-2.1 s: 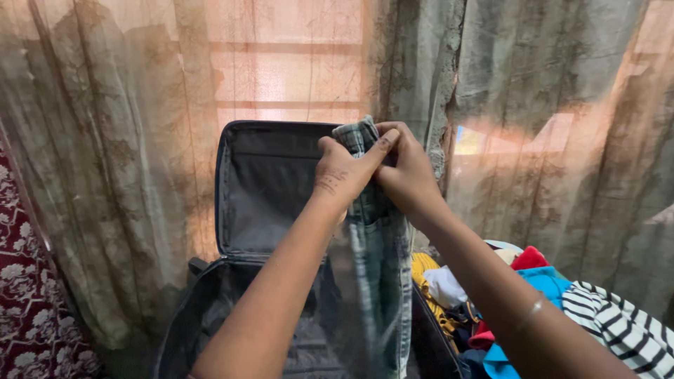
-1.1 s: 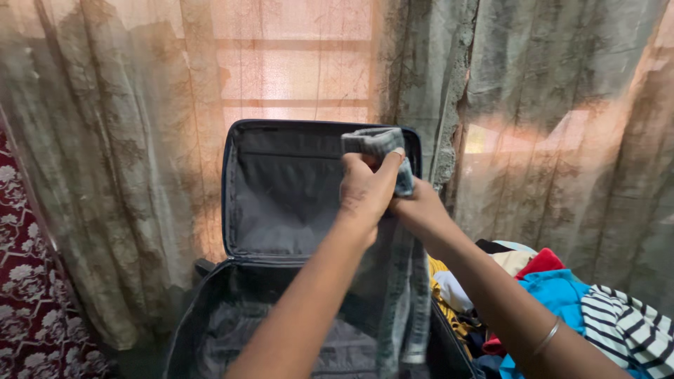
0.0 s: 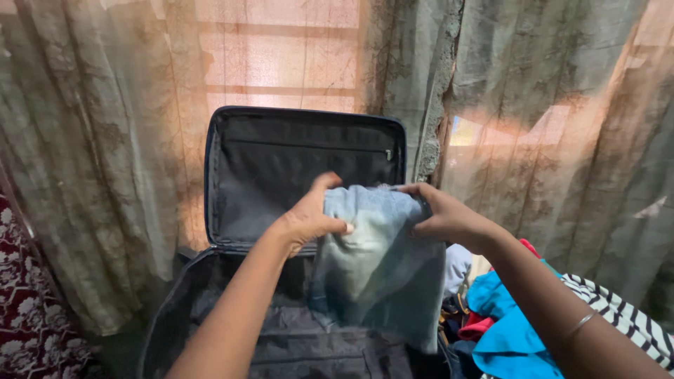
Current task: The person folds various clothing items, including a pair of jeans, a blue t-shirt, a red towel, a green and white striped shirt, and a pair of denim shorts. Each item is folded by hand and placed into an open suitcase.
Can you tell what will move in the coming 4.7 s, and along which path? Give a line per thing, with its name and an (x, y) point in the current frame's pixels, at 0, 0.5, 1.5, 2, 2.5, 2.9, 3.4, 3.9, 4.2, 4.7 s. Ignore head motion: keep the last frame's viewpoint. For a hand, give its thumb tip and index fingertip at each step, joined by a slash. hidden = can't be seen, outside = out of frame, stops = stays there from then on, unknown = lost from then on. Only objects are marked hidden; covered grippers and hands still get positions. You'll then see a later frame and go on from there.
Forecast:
faded blue denim shorts: (379, 258) (468, 234) (519, 224) (509, 230) (531, 241) (513, 235) (521, 233) (514, 203) (468, 202) (424, 219)
left hand: (350, 229)/(341, 181) (369, 183)/(371, 185) (425, 185)/(404, 193) (435, 198)/(433, 205) (461, 219)/(461, 221) (464, 229)/(454, 231) (450, 240)/(448, 232) (383, 212)/(417, 268) (358, 200)/(420, 218) (353, 240)/(364, 242)
right hand: (410, 230)/(395, 195) (473, 176)/(459, 177) (481, 176)/(471, 178) (457, 169)/(443, 173) (457, 163)/(462, 159) (468, 163)/(461, 173) (487, 170)/(459, 179) (479, 161)/(481, 146) (440, 192)/(434, 180) (422, 202)/(416, 215)

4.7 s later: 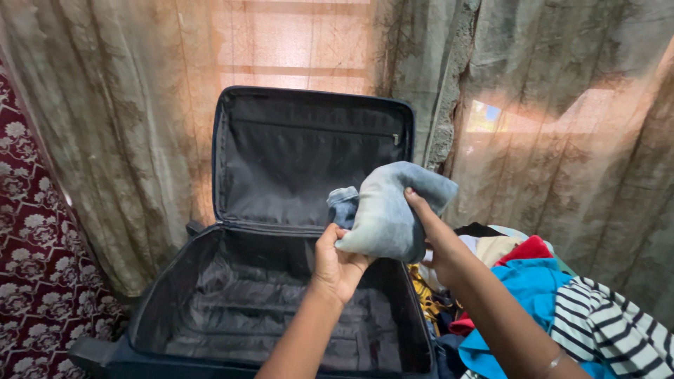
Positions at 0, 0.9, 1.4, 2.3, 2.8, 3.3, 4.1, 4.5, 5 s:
faded blue denim shorts: (392, 213) (353, 253) (358, 328) (351, 362) (365, 362) stops
blue printed t-shirt with striped layer: (542, 311) (542, 311) (542, 311) (542, 311) (542, 311) (542, 311) outside outside outside
left hand: (341, 229)/(352, 231) (366, 244)/(340, 252) (352, 310)/(341, 313) (360, 342)/(352, 340) (371, 221)/(369, 229) (495, 237)/(486, 238) (550, 354)/(530, 318) (562, 346)/(541, 302) (484, 241)/(478, 220)
right hand: (411, 195)/(408, 207) (378, 237)/(384, 242) (375, 317)/(381, 303) (363, 360)/(366, 339) (403, 232)/(397, 237) (541, 238)/(529, 242) (560, 229)/(567, 228) (564, 275)/(580, 277) outside

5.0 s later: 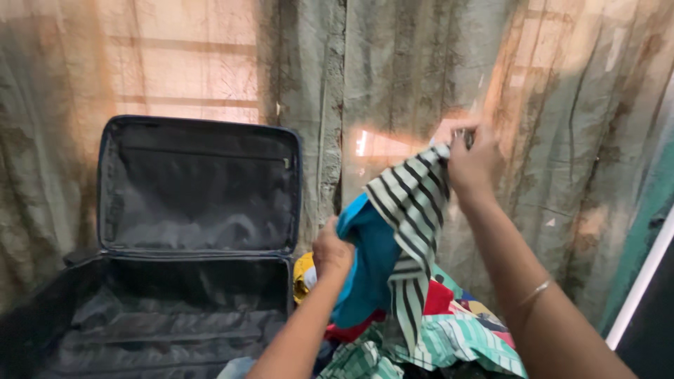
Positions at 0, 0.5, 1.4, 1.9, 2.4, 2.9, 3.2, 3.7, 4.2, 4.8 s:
blue printed t-shirt with striped layer: (388, 242) (377, 246) (331, 299) (315, 297) (312, 252) (285, 259) (293, 254) (301, 254) (303, 257) (319, 252)
left hand: (342, 235)/(339, 218) (338, 213)/(305, 166) (315, 172)/(311, 175) (290, 163)/(287, 174) (248, 198)/(226, 183) (185, 180)/(183, 167) (183, 188)/(185, 178) (234, 177)/(250, 178) (275, 161)/(299, 174) (279, 194)/(302, 196)
right hand: (453, 137)/(456, 134) (370, 165)/(368, 163) (330, 222)/(320, 210) (279, 230)/(293, 187) (333, 170)/(331, 162) (344, 217)/(327, 196) (371, 178)/(370, 165) (361, 154)/(359, 153) (297, 246)/(293, 243) (339, 163)/(330, 170)

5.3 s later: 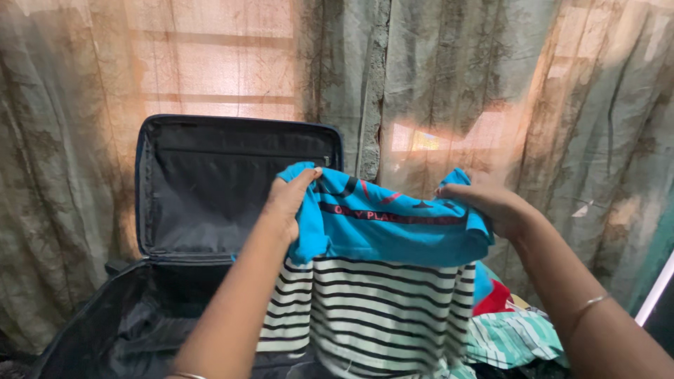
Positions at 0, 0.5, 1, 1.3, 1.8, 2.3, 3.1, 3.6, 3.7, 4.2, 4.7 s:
blue printed t-shirt with striped layer: (384, 253) (366, 226) (364, 246) (379, 223) (370, 254) (370, 261) (369, 222) (350, 265) (346, 259) (331, 264) (327, 243)
left hand: (317, 170)/(319, 175) (235, 162)/(250, 177) (260, 177)/(248, 169) (244, 158)/(250, 165) (352, 184)/(346, 175) (376, 179)/(374, 175) (343, 188)/(346, 175) (333, 178)/(341, 172) (330, 179)/(337, 176) (285, 175)/(301, 190) (319, 201)/(321, 202)
right hand: (449, 187)/(446, 187) (479, 156)/(478, 139) (460, 209)/(460, 198) (492, 157)/(486, 162) (382, 181)/(390, 169) (380, 184)/(374, 176) (427, 164)/(409, 166) (379, 166)/(361, 178) (370, 172)/(354, 181) (338, 227)/(332, 221) (341, 212)/(333, 214)

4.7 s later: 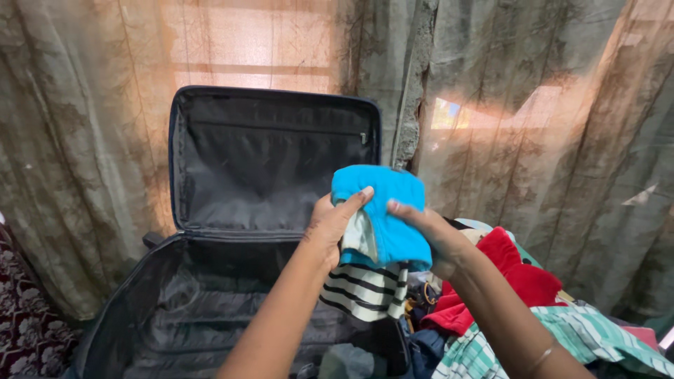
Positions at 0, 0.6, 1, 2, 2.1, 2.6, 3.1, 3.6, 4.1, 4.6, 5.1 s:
blue printed t-shirt with striped layer: (377, 237) (404, 221) (397, 209) (388, 196) (382, 202) (332, 215) (327, 222) (285, 285) (273, 346) (253, 365) (262, 363)
left hand: (370, 191)/(370, 190) (381, 194)/(353, 156) (372, 201)/(349, 169) (332, 184)/(358, 176) (338, 178)/(346, 178) (301, 190)/(326, 196) (318, 211)/(340, 221) (279, 283)/(282, 276) (264, 359)/(258, 353) (263, 353)/(269, 330) (252, 356)/(250, 346)
right hand: (395, 204)/(382, 204) (428, 191)/(433, 171) (418, 196)/(426, 161) (364, 223)/(345, 171) (345, 234)/(341, 172) (364, 174)/(381, 160) (363, 200)/(358, 203) (317, 291)/(318, 283) (303, 364)/(308, 354) (256, 363)/(270, 325) (271, 367)/(280, 333)

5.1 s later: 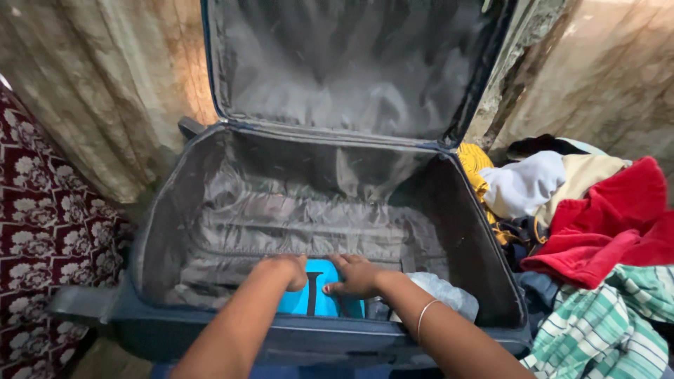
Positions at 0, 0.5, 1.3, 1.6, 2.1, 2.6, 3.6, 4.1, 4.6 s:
blue printed t-shirt with striped layer: (319, 290) (338, 303) (338, 303) (338, 303) (338, 303) (338, 303) (338, 303) (338, 303) hidden
red drawstring pants: (609, 226) (609, 226) (609, 226) (602, 207) outside (669, 208) (470, 317) (546, 235) (616, 104)
left hand: (302, 275)/(297, 262) (365, 146)/(361, 167) (611, 192)/(587, 183) (619, 247)/(584, 211) outside outside (490, 176)/(489, 186) (662, 179)/(609, 120) unknown
right hand: (325, 290)/(332, 253) (394, 162)/(389, 180) (661, 184)/(655, 178) (667, 232)/(672, 216) outside outside (512, 338)/(488, 291) outside outside

